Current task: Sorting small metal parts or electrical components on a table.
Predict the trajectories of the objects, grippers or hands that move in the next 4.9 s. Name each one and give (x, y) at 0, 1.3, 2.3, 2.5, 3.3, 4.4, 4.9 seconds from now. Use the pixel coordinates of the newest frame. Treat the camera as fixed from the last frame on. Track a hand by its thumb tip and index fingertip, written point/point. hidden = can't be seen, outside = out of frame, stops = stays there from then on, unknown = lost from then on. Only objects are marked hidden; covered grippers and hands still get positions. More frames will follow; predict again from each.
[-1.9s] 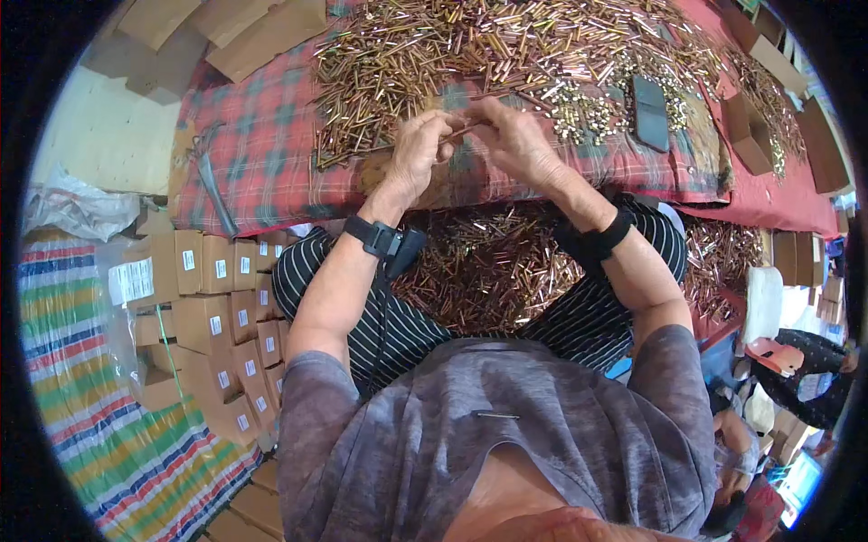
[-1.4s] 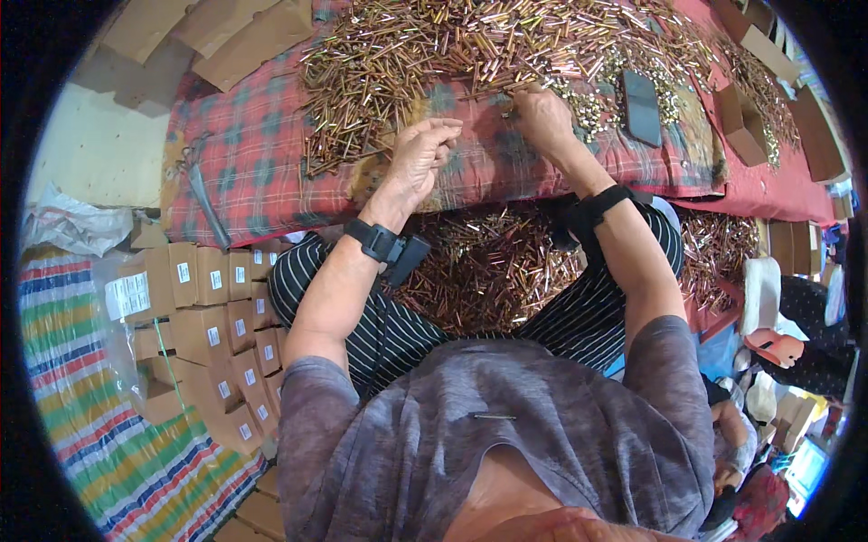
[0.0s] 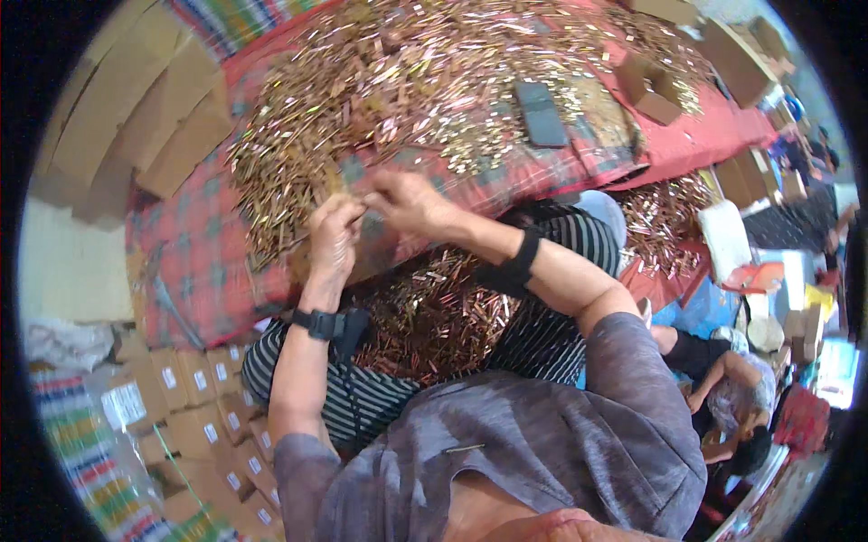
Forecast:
brass-coloured bolt: hidden hidden hidden (346, 195) (345, 198) (364, 192) (366, 192)
copper-coloured metal sleeve: hidden hidden (406, 154) (384, 180) (373, 198) hidden hidden
left hand: (357, 205)/(357, 208) (363, 208)/(360, 207) (336, 203)/(332, 197) (332, 188)/(328, 185) (343, 194)/(338, 190) (355, 196)/(360, 193) (357, 197)/(360, 194)
right hand: (368, 200)/(373, 196) (367, 201)/(380, 204) (421, 160)/(420, 148) (397, 182)/(395, 173) (391, 201)/(385, 191) (382, 180)/(378, 175) (374, 188)/(372, 180)

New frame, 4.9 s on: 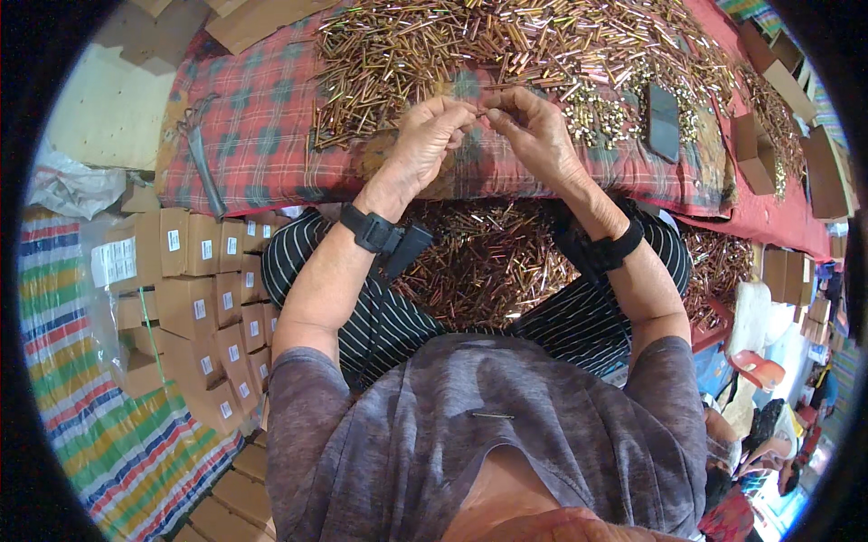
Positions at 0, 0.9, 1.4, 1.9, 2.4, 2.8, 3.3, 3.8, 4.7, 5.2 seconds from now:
brass-coloured bolt: (480, 112) (494, 185) hidden hidden hidden hidden hidden hidden hidden hidden
brass-coloured bolt: hidden hidden hidden hidden (478, 97) (481, 103) (478, 130) (477, 112) (473, 116) (474, 121)
copper-coloured metal sleeve: hidden hidden hidden hidden (491, 98) (493, 105) (485, 130) hidden hidden hidden
left hand: (469, 113)/(472, 112) (486, 162)/(497, 155) (409, 128)/(401, 126) (441, 93)/(421, 93) (470, 100)/(481, 96) (475, 108)/(483, 99) (477, 119)/(487, 112) (470, 110)/(477, 110) (461, 109)/(463, 110) (468, 116)/(471, 116)
right hand: (492, 112)/(491, 104) (498, 113)/(504, 140) (564, 107)/(559, 91) (537, 112)/(536, 105) (504, 110)/(500, 98) (499, 119)/(504, 100) (494, 134)/(491, 118) (557, 111)/(558, 109) (486, 113)/(480, 106) (485, 114)/(484, 124)

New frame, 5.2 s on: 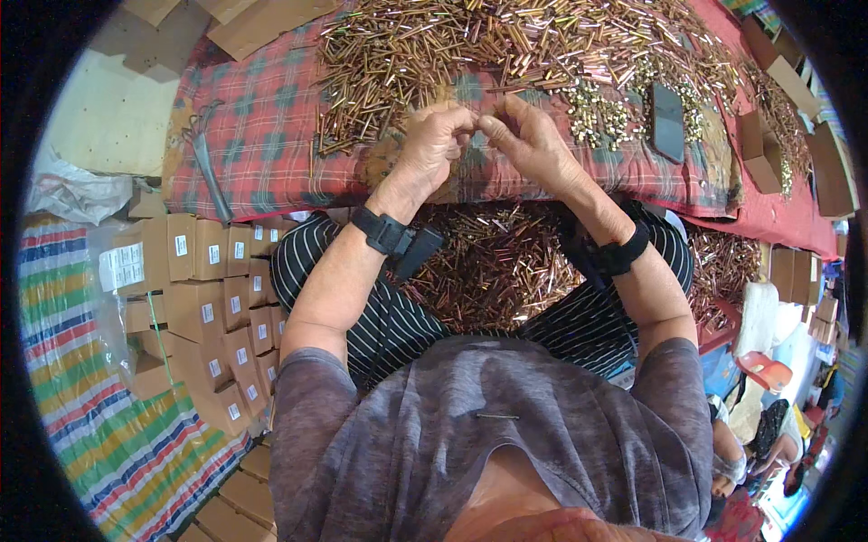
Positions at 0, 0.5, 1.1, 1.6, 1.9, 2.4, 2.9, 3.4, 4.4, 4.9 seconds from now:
brass-coloured bolt: (476, 125) (492, 189) hidden hidden hidden hidden hidden hidden hidden hidden
brass-coloured bolt: hidden hidden hidden hidden hidden (465, 93) (474, 113) (476, 115) stops
left hand: (470, 119)/(472, 120) (490, 167)/(501, 164) (417, 85)/(430, 71) (437, 100)/(450, 89) (454, 95)/(452, 85) (460, 92)/(473, 86) (470, 112)/(483, 110) (472, 114)/(476, 113) stops
right hand: (486, 118)/(486, 128) (495, 104)/(506, 131) (510, 101)/(501, 90) (518, 119)/(508, 105) (519, 116)/(509, 100) (515, 111)/(508, 97) (509, 122)/(503, 102) (562, 108)/(563, 103) (502, 98)/(497, 111) (497, 103)/(491, 110)

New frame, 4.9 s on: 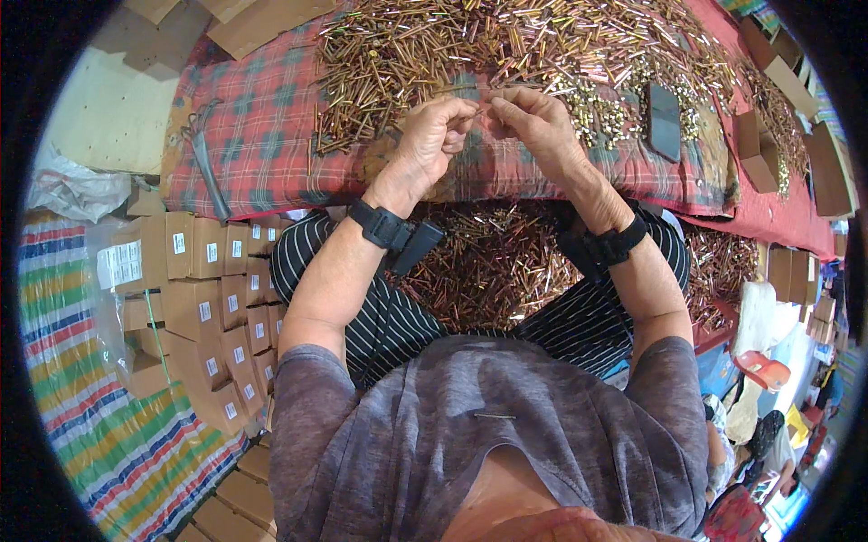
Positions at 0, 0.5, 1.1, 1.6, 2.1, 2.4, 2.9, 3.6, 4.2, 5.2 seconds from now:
brass-coloured bolt: hidden hidden hidden hidden hidden (447, 83) (466, 94) (477, 106) hidden hidden
left hand: (469, 109)/(474, 109) (473, 110)/(475, 112) (472, 113)/(472, 109) (483, 137)/(486, 129) (432, 88)/(434, 83) (442, 68)/(440, 68) (452, 83)/(446, 80) (453, 97)/(452, 90) (463, 108)/(472, 104) (477, 114)/(489, 103)
right hand: (495, 102)/(490, 109) (490, 112)/(488, 106) (491, 111)/(492, 112) (506, 106)/(521, 126) (509, 117)/(506, 105) (504, 114)/(508, 104) (499, 118)/(500, 98) (501, 126)/(507, 112) (494, 136)/(496, 114) (499, 118)/(500, 106)

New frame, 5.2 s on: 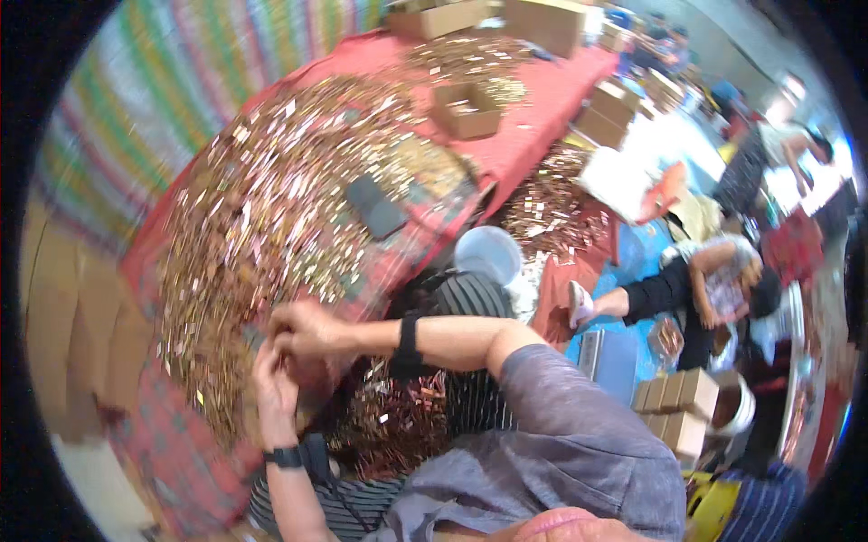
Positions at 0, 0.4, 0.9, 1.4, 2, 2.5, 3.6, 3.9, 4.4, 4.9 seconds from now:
left hand: (275, 346)/(276, 329) (280, 348)/(286, 338) (280, 350)/(283, 342) (275, 348)/(277, 340) (280, 352)/(282, 349) (280, 354)/(282, 350) (270, 351)/(265, 345) (267, 344)/(268, 347) (254, 348)/(255, 348) (255, 350)/(254, 351)
right hand: (284, 339)/(278, 330) (304, 293)/(305, 286) (324, 275)/(322, 270) (281, 329)/(277, 326) (283, 341)/(288, 335) (279, 345)/(295, 340) (307, 306)/(308, 299) (300, 309)/(287, 308) (273, 309)/(273, 304) (279, 309)/(279, 305)

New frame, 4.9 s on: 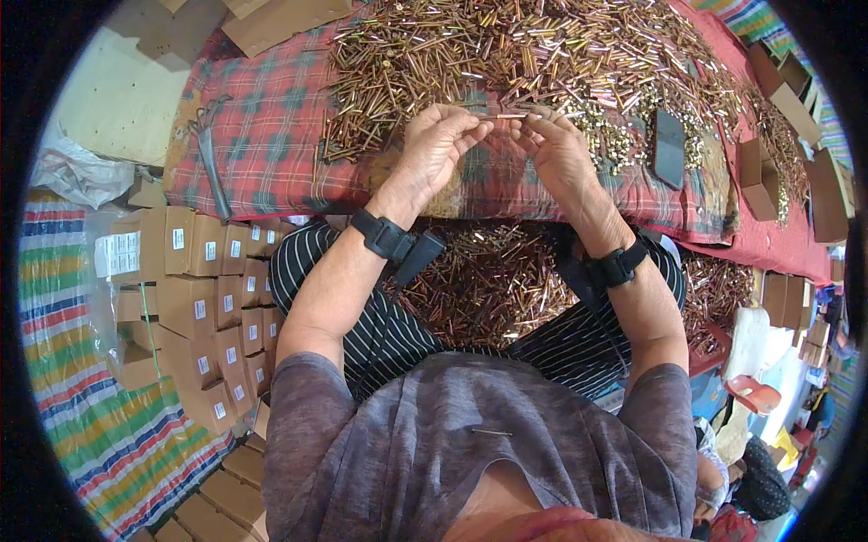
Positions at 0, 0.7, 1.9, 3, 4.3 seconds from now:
brass-coloured bolt: (484, 118) (485, 129) (498, 133) hidden hidden
left hand: (470, 115)/(466, 115) (477, 124)/(482, 125) (489, 130)/(490, 130) (448, 153)/(452, 144) (451, 118)/(447, 119)
right hand: (533, 113)/(531, 110) (528, 141)/(534, 137) (504, 133)/(502, 126) (553, 124)/(566, 135) (535, 117)/(536, 104)

